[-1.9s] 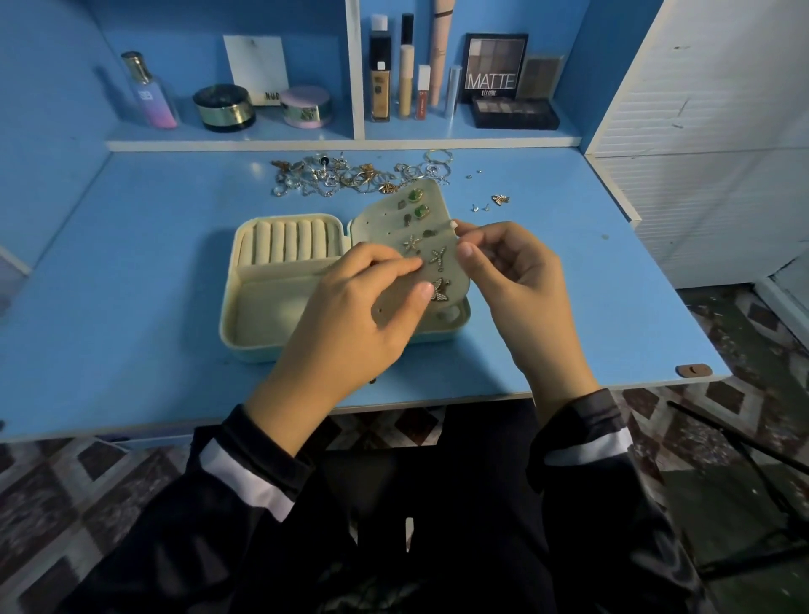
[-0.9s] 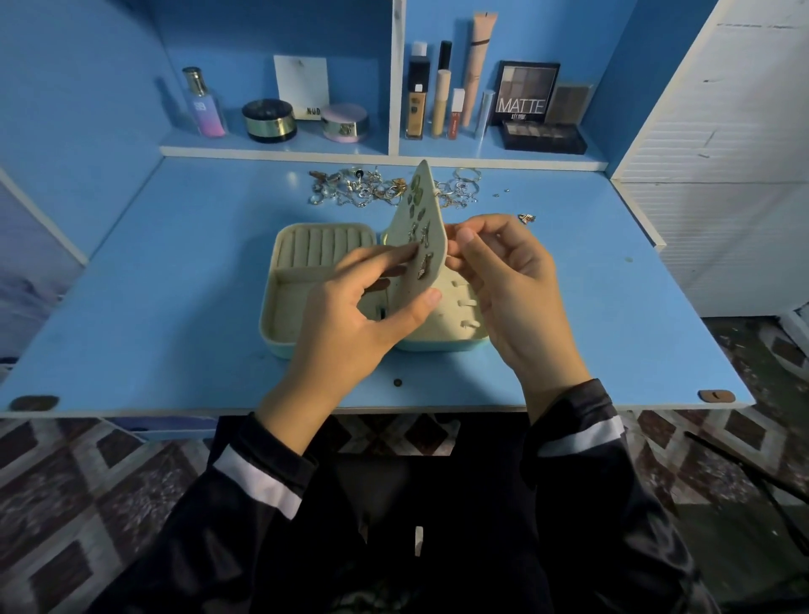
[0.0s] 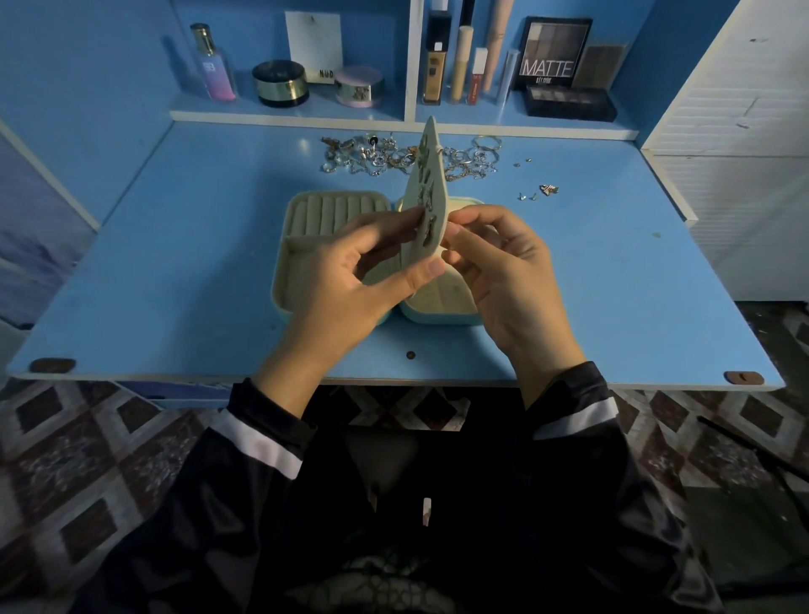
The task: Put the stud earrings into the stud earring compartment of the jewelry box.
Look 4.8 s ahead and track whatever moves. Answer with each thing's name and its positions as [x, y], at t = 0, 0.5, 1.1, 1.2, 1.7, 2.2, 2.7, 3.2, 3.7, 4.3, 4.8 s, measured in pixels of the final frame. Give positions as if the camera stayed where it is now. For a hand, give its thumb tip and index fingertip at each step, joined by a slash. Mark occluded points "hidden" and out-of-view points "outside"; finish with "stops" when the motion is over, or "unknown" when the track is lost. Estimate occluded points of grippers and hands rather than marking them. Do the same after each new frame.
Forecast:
beige perforated earring panel: [425, 200] [425, 199] [425, 196] [425, 196] [424, 195] [422, 195] [417, 195] [413, 194] [426, 197] [454, 221] [459, 252]
left hand: [441, 260]/[424, 209] [434, 262]/[419, 208] [432, 259]/[416, 210] [433, 260]/[418, 211] [429, 256]/[422, 214] [428, 259]/[421, 218] [421, 259]/[415, 220] [418, 260]/[412, 220] [441, 263]/[423, 214] [451, 227]/[447, 183] [474, 258]/[474, 206]
right hand: [444, 234]/[451, 224] [439, 232]/[436, 225] [435, 227]/[435, 220] [435, 227]/[435, 220] [431, 229]/[436, 218] [431, 224]/[426, 222] [428, 225]/[425, 218] [421, 224]/[419, 217] [459, 179]/[452, 153] [493, 187]/[477, 161] [503, 247]/[497, 218]

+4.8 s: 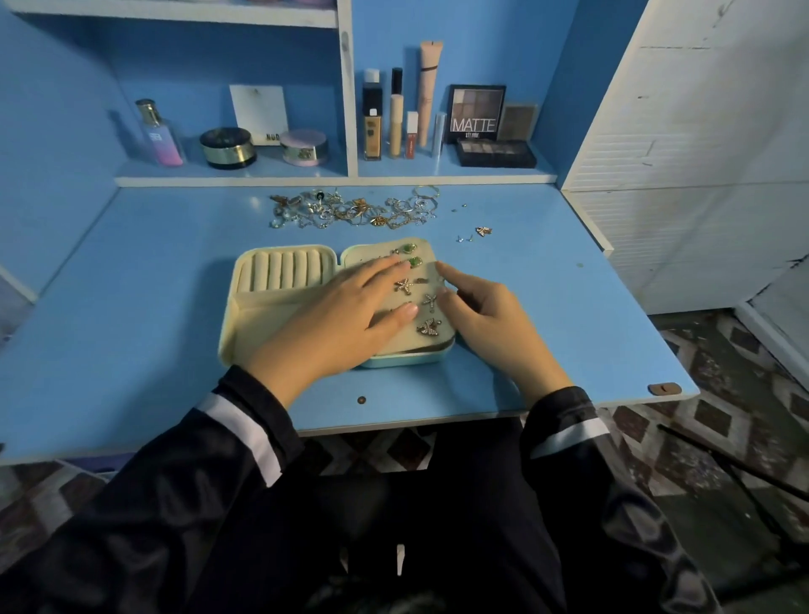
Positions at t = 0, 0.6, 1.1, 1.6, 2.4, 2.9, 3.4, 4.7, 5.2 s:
butterfly stud earring: [483, 232] [483, 232] [483, 232] [483, 232] [483, 232] [476, 227] [472, 226] hidden [457, 197]
left hand: [414, 302]/[412, 254] [433, 227]/[432, 233] [447, 208]/[449, 200] [441, 213]/[442, 202] [464, 216]/[472, 209] [468, 218]/[479, 220] [466, 222]/[473, 219] [458, 211]/[459, 214] [456, 188]/[461, 188]
right hand: [441, 288]/[435, 262] [485, 234]/[473, 234] [471, 204]/[463, 202] [463, 209]/[455, 209] [492, 201]/[491, 203] [512, 214]/[508, 216] [514, 213]/[509, 214] [522, 210]/[517, 205] [523, 209]/[519, 202]

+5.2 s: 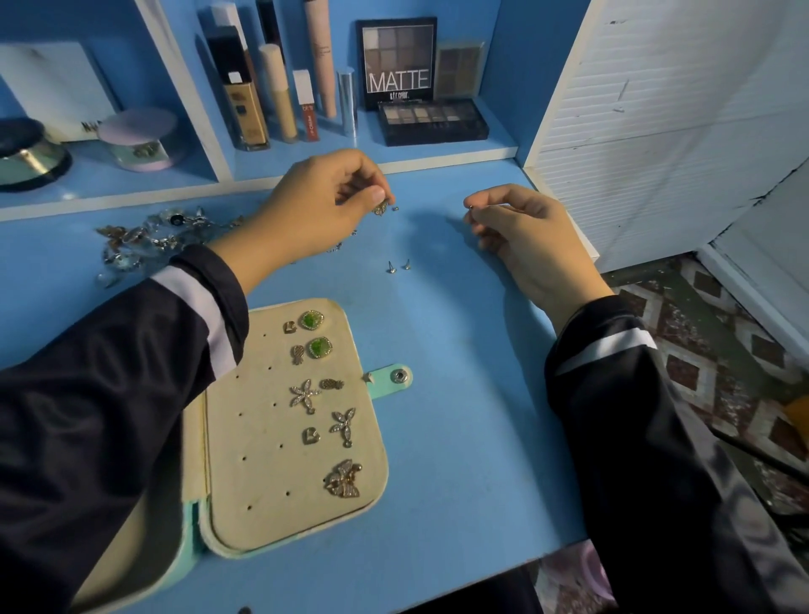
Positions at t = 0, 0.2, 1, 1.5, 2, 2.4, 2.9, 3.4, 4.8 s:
beige perforated earring panel: [295, 423] [295, 423] [295, 423] [295, 423] [295, 423] [282, 414] [277, 418] [275, 416] [127, 445]
butterfly stud earring: [380, 206] [366, 194] [302, 300] [233, 415] [251, 443] [264, 464] [280, 488] [286, 493] hidden
left hand: [378, 193]/[385, 193] [365, 178]/[372, 179] [238, 283]/[240, 290] [216, 422]/[229, 416] [238, 436]/[246, 442] [257, 458]/[269, 462] [274, 468]/[284, 478] [281, 473]/[290, 477] [143, 572]/[132, 544]
right hand: [477, 214]/[469, 208] [474, 221]/[466, 215] [380, 338]/[374, 343] [380, 385]/[363, 395] [386, 402]/[365, 408] [376, 394]/[357, 395] [368, 397]/[346, 400] [367, 394]/[346, 401] [289, 434]/[274, 447]

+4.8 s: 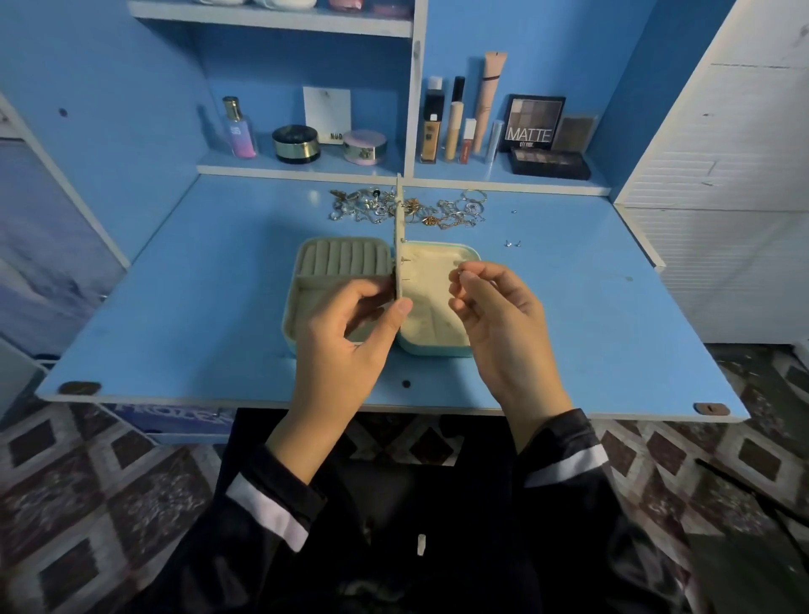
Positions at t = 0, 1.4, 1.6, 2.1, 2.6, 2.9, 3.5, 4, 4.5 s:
left hand: [404, 300]/[397, 292] [408, 303]/[395, 278] [406, 304]/[395, 279] [408, 302]/[400, 276] [405, 302]/[394, 273] [405, 302]/[395, 276] [403, 303]/[391, 281] stops
right hand: [463, 278]/[461, 274] [417, 282]/[411, 276] [414, 282]/[408, 277] [418, 281]/[412, 275] [416, 287]/[409, 280] [413, 291]/[410, 280] [411, 291]/[408, 280] [413, 290]/[412, 285] [411, 292]/[409, 279]

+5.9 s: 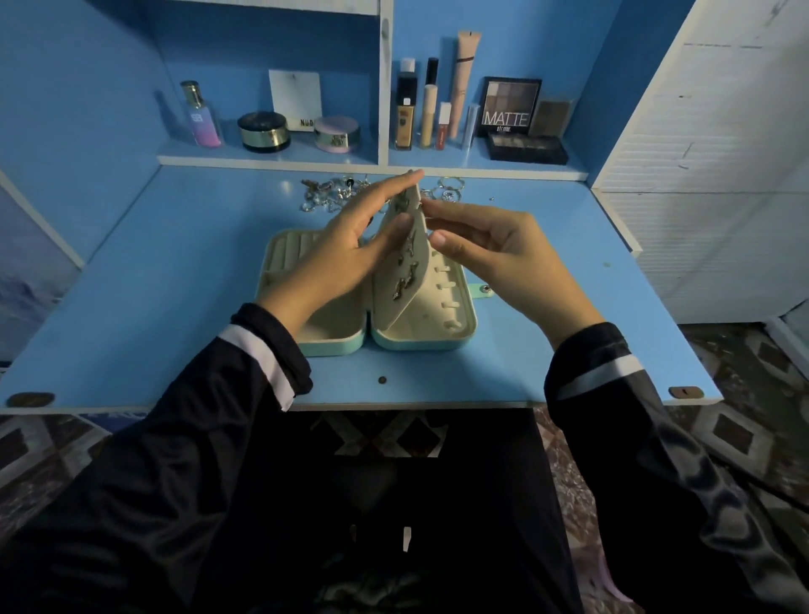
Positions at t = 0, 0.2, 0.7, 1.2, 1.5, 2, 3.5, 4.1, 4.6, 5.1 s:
beige perforated earring panel: [403, 253] [403, 253] [406, 257] [406, 257] [406, 256] [421, 270] [423, 287] stops
left hand: [410, 216]/[420, 172] [413, 218]/[424, 184] [417, 218]/[427, 190] [418, 218]/[427, 190] [418, 217]/[427, 188] [443, 235]/[455, 209] [491, 233]/[491, 229] [478, 221]/[481, 223] [464, 205]/[469, 204] [461, 202]/[466, 202]
right hand: [433, 239]/[425, 205] [437, 239]/[428, 207] [442, 313]/[436, 305] [434, 318]/[427, 311] [429, 315]/[425, 313] [493, 258]/[488, 258] [511, 202]/[505, 196] [496, 194]/[488, 192] [496, 202]/[487, 196] [492, 203]/[486, 200]

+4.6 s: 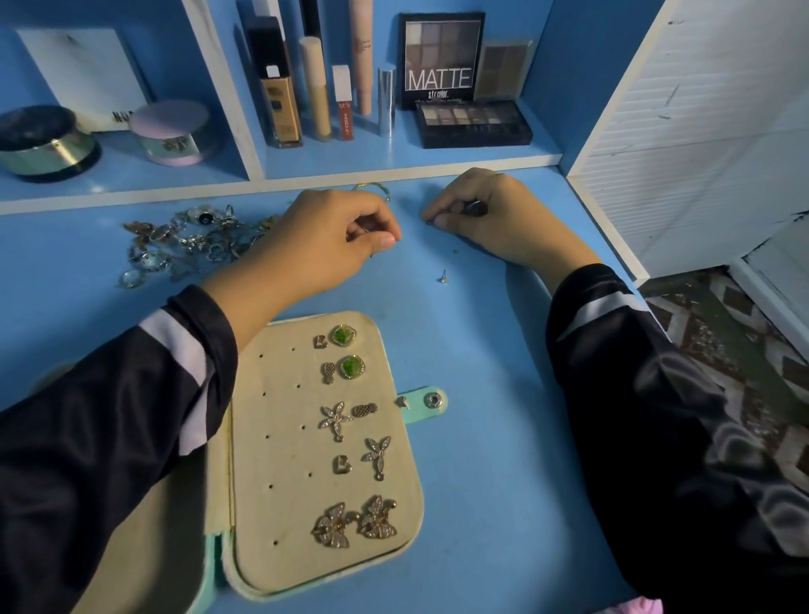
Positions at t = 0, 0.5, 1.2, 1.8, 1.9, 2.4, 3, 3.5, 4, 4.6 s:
beige perforated earring panel: [325, 449] [325, 449] [325, 449] [325, 449] [325, 449] [324, 437] stops
left hand: [389, 238]/[397, 236] [384, 234]/[392, 234] [310, 280]/[316, 279] [277, 335]/[281, 336] [279, 337]/[283, 338] [278, 336]/[285, 336] [281, 333]/[285, 333] [281, 332]/[288, 327] [280, 333]/[291, 328] [283, 332]/[296, 305]
right hand: [438, 219]/[424, 213] [432, 222]/[423, 219] [402, 252]/[396, 259] [372, 307]/[361, 312] [370, 307]/[359, 312] [366, 299]/[355, 302] [365, 299]/[357, 300] [366, 295]/[356, 298] [368, 295]/[358, 296] [368, 289]/[361, 289]

